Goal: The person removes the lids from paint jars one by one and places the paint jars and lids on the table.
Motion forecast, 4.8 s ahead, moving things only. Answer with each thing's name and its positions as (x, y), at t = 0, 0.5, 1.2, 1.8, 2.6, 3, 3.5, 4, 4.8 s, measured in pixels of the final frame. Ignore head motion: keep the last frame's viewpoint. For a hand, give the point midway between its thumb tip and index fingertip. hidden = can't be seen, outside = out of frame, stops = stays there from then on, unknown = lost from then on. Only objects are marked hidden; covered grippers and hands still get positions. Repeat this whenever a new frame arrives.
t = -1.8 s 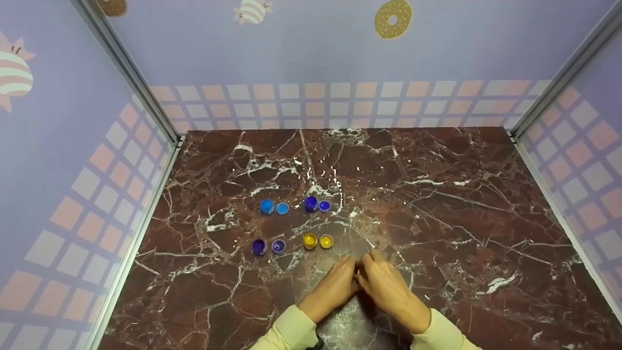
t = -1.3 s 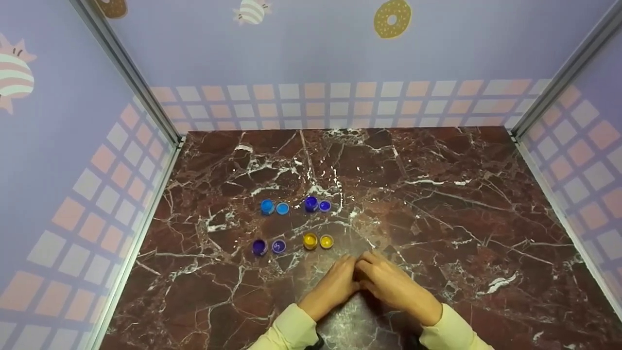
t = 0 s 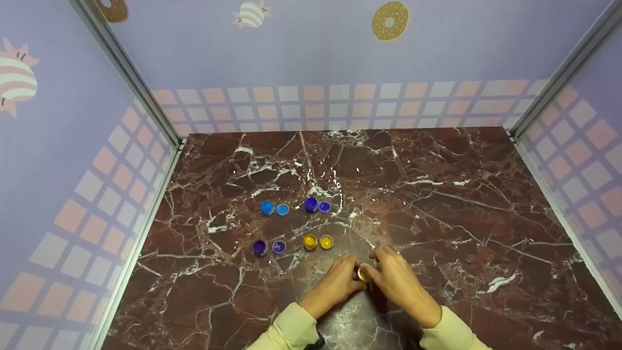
right hand: (362, 258) (356, 268) (356, 276) (357, 273) (359, 263) (358, 269) (356, 273) (356, 277) (359, 259)

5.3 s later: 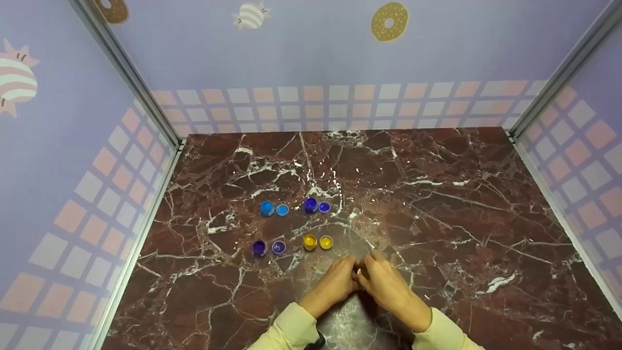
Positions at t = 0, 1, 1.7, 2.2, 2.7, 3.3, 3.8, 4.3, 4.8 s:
yellow paint jar lid: (361, 273) hidden (363, 274) (363, 272) hidden hidden hidden (369, 271) (390, 262)
right hand: (356, 268) (357, 277) (367, 246) (356, 266) (358, 273) (358, 278) (357, 277) (364, 267) (382, 258)

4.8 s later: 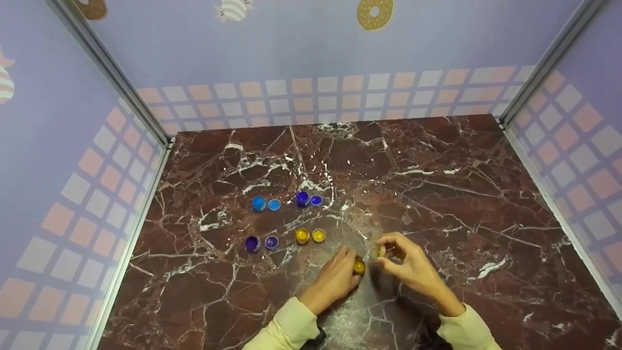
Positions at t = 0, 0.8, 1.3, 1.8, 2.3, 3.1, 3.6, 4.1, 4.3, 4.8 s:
yellow paint jar: (359, 266) (362, 254) (358, 238) (351, 218) (347, 204) (347, 197) stops
yellow paint jar lid: (381, 252) (395, 255) (395, 257) (390, 249) (387, 246) (386, 237) (383, 217) (372, 199) (368, 199) (363, 200)
left hand: (354, 264) (358, 250) (355, 236) (345, 219) (341, 206) (341, 197) stops
right hand: (373, 249) (387, 250) (386, 252) (381, 246) (379, 242) (378, 233) (377, 213) (367, 196) (364, 195) (359, 195)

